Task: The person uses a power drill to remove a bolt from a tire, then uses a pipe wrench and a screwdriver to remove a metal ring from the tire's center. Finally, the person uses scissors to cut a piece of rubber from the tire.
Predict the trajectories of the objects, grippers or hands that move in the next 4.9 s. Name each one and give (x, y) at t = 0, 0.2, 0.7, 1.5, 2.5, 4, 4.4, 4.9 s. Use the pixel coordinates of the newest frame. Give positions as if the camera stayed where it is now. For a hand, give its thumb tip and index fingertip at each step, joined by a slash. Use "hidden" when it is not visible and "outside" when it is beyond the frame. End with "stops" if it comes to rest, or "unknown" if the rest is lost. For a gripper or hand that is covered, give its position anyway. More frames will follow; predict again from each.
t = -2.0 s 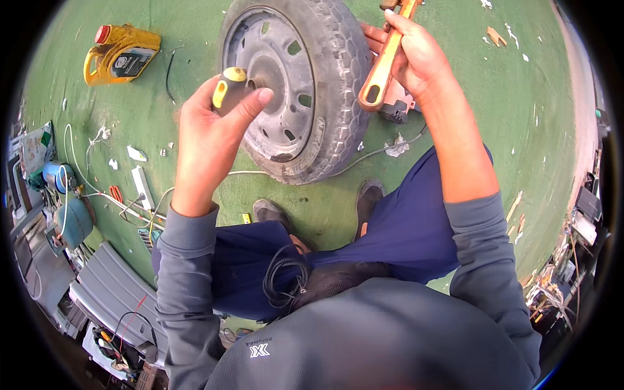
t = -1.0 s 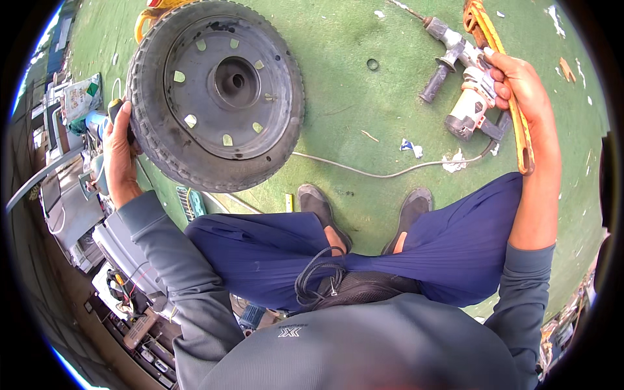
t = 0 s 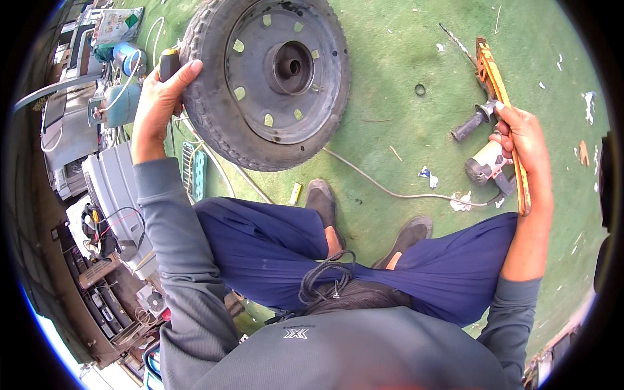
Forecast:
small wheel with black tire and gray rim: (265, 76) (268, 76) (269, 79) (297, 60) (410, 39) (425, 79) stops
yellow and black screwdriver: (171, 80) (171, 74) (171, 78) (206, 28) (331, 40) (387, 131) (426, 17) (446, 36)
orange pipe wrench: (505, 115) (510, 120) (513, 112) (513, 121) hidden (512, 121) (501, 114) (550, 154)
left hand: (196, 63)/(187, 72) (200, 59)/(192, 63) (198, 62)/(189, 51) (222, 44)/(227, 5) (344, 50)/(342, 34) (400, 138)/(407, 120) (442, 29)/(427, 12) (455, 50)/(452, 33)
right hand: (497, 104)/(503, 121) (503, 106)/(505, 123) (509, 99)/(508, 112) (508, 116)/(515, 107) (456, 71)/(479, 55) (509, 127)/(519, 123) (492, 114)/(486, 115) (537, 154)/(531, 165)

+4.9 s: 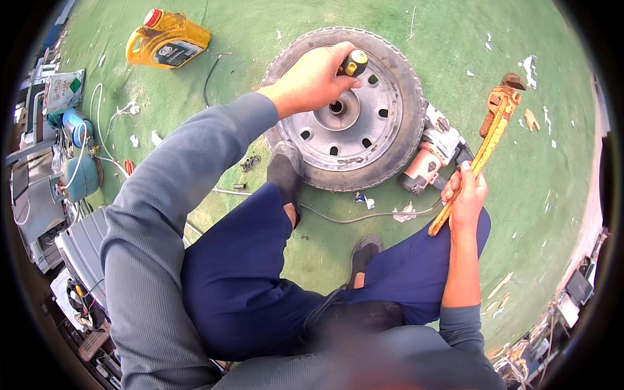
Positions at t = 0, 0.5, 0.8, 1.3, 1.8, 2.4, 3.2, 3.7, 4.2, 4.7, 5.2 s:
yellow and black screwdriver: (348, 72) (353, 81) (352, 86) (360, 90) (360, 90) (357, 88) (354, 87) (341, 21) (292, 45) (300, 40) (261, 77)
orange pipe wrench: (483, 151) (447, 121) (445, 122) (414, 77) (397, 57) (475, 59) (488, 38) (451, 137) (449, 161) (428, 148) (428, 142)
left hand: (359, 84)/(355, 66) (354, 94)/(359, 76) (352, 99)/(357, 84) (356, 104)/(357, 93) (356, 105)/(358, 92) (353, 103)/(352, 93) (355, 102)/(351, 90) (353, 47)/(350, 38) (304, 56)/(301, 39) (311, 51)/(306, 37) (280, 84)/(275, 81)
right hand: (467, 156)/(462, 168) (443, 160)/(437, 167) (442, 162)/(437, 172) (436, 144)/(426, 146) (442, 111)/(427, 140) (501, 81)/(465, 120) (482, 81)/(459, 119) (452, 139)/(450, 154) (445, 165)/(449, 173) (414, 163)/(433, 159) (397, 143)/(413, 134)

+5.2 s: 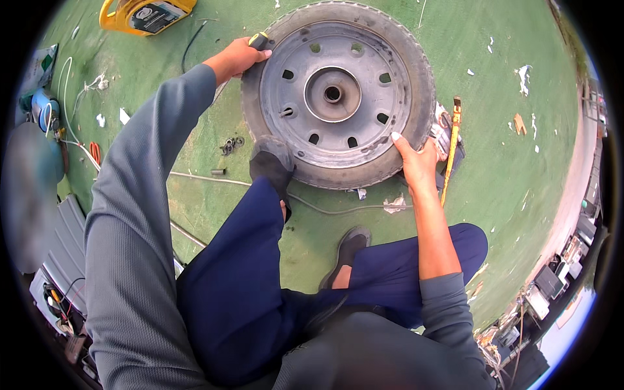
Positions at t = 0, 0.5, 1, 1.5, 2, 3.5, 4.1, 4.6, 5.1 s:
small wheel with black tire and gray rim: (337, 95) (349, 111) (341, 104) stops
yellow and black screwdriver: (250, 49) (271, 59) (260, 54) (368, 78) (370, 96) (373, 95) (377, 100) stops
orange pipe wrench: (452, 148) (452, 148) (452, 148) (476, 138) (480, 136) (578, 148) (507, 141) (599, 222) hidden
left hand: (272, 58)/(265, 54) (282, 66)/(274, 59) (279, 37)/(274, 36) (373, 92)/(379, 79) (365, 109)/(373, 97) (369, 112)/(364, 97) (367, 113)/(366, 97) stops
right hand: (399, 133)/(412, 125) (411, 133)/(431, 121) (476, 150)/(480, 153) (463, 179)/(463, 173) (471, 171)/(474, 170) (503, 202)/(490, 199) (468, 205)/(460, 212) (547, 226)/(514, 226) (572, 258)/(534, 238)

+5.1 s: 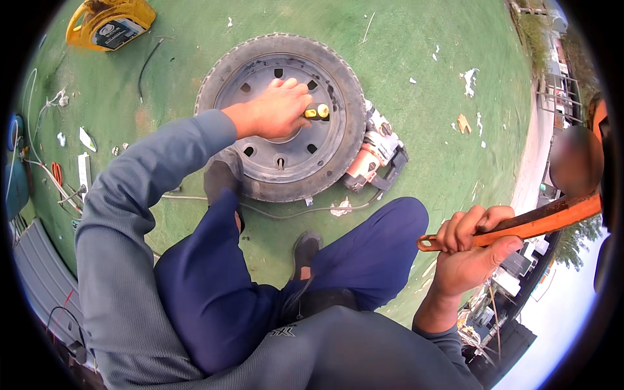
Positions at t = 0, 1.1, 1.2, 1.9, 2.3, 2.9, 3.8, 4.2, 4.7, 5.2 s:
yellow and black screwdriver: (312, 113) (263, 107) (267, 111) (303, 139) (299, 146) (304, 146) (300, 150) (298, 150) (279, 113) (262, 84)
orange pipe wrench: (551, 214) (383, 178) (382, 177) (380, 183) (406, 207) (382, 209) (382, 202) (387, 191) (384, 181) (385, 175)
left hand: (302, 125)/(301, 110) (269, 120)/(272, 100) (270, 121)/(274, 102) (298, 144)/(309, 129) (296, 156)/(310, 139) (298, 150)/(308, 138) (290, 151)/(303, 139) (291, 152)/(301, 142) (293, 121)/(287, 104) (281, 93)/(271, 66)
right hand: (507, 233)/(467, 220) (385, 207)/(369, 221) (385, 207)/(369, 221) (381, 216)/(364, 229) (372, 232)/(364, 231) (356, 223)/(356, 226) (352, 216)/(353, 210) (362, 212)/(361, 212) (371, 198)/(367, 212) (378, 194)/(371, 211)

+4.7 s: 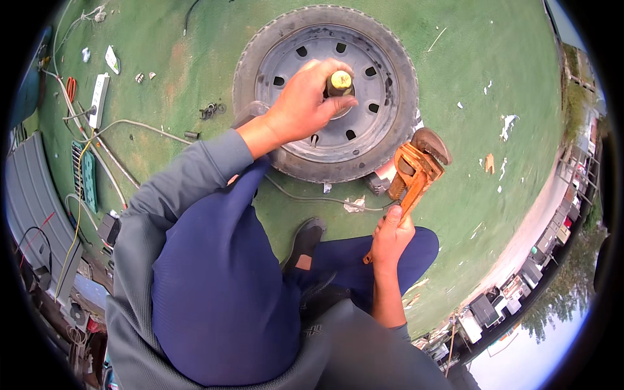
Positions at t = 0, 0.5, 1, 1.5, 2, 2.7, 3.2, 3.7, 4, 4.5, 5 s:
yellow and black screwdriver: (337, 88) (325, 48) (322, 57) (322, 55) (322, 57) (322, 57) (316, 57) (283, 6) (201, 18) (224, 49) (224, 49)
orange pipe wrench: (411, 191) (417, 186) (414, 162) hidden outside outside hidden (462, 94) (437, 128) (433, 144) (433, 144)
left hand: (347, 101)/(346, 81) (344, 68)/(342, 37) (339, 79)/(331, 66) (340, 78)/(329, 67) (337, 80)/(327, 70) (339, 81)/(327, 72) (335, 77)/(320, 70) (314, 26)/(302, 22) (213, 27)/(200, 31) (236, 69)/(234, 44) (210, 119)/(214, 78)
right hand: (395, 204)/(385, 217) (407, 203)/(392, 217) (408, 183)/(395, 200) unknown

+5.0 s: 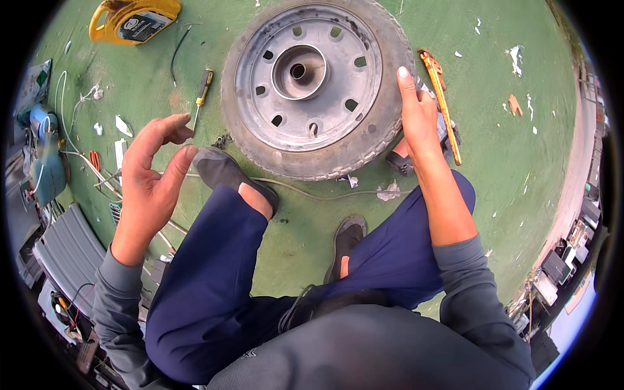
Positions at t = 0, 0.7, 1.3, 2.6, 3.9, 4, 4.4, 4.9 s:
small wheel with black tire and gray rim: (314, 83) (169, 65) (161, 71) (187, 152) (193, 164) (193, 164) (199, 163) (221, 152)
left hand: (196, 142)/(190, 109) (133, 34)/(108, 28) (109, 38)/(103, 41) (147, 218)/(153, 196) (135, 214)/(157, 198) (135, 217)/(159, 200) (147, 224)/(168, 208) (176, 213)/(192, 206)
right hand: (398, 74)/(397, 87) (285, 221)/(288, 198) (300, 211)/(305, 189) (223, 233)/(220, 205) (243, 222)/(236, 193) (243, 224)/(236, 193) (253, 223)/(247, 196) (280, 239)/(275, 217)

